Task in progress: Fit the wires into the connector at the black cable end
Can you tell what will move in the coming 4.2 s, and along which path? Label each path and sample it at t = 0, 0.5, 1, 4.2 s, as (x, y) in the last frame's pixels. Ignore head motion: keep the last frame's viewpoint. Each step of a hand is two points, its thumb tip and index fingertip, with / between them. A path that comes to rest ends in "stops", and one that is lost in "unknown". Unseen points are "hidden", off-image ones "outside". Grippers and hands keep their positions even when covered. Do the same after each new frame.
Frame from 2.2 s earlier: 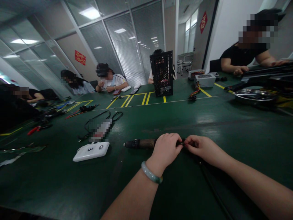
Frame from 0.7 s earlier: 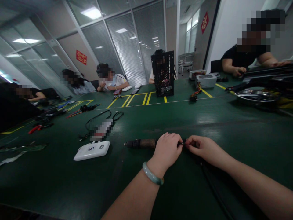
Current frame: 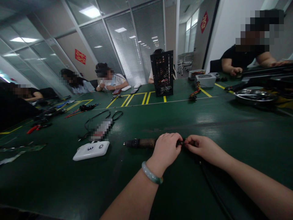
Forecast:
black cable with connector: (206, 177) (206, 178) (210, 185) hidden
brown and black electric screwdriver: (153, 144) (153, 144) (153, 144) (233, 158)
left hand: (181, 146)/(182, 142) (180, 145)/(181, 143) (179, 145)/(181, 142) (185, 139)/(185, 124)
right hand: (187, 146)/(185, 146) (184, 144)/(185, 147) (184, 144)/(183, 144) (241, 167)/(231, 150)

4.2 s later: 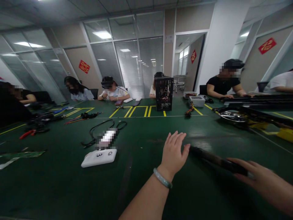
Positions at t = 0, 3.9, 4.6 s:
black cable with connector: hidden (198, 155) (196, 163)
brown and black electric screwdriver: (221, 163) (158, 149) (158, 149)
left hand: (189, 145)/(187, 134) (183, 152)/(186, 150) (182, 151)/(181, 149)
right hand: (227, 170)/(219, 158) (182, 181)/(181, 174) (195, 165)/(197, 166)

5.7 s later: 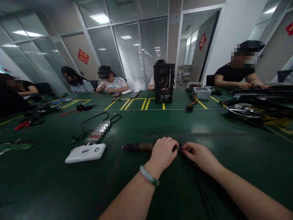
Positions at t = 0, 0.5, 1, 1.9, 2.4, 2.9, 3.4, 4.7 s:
black cable with connector: (199, 180) (199, 179) (199, 180) (200, 181) (199, 179) (199, 176) (199, 177) (195, 173)

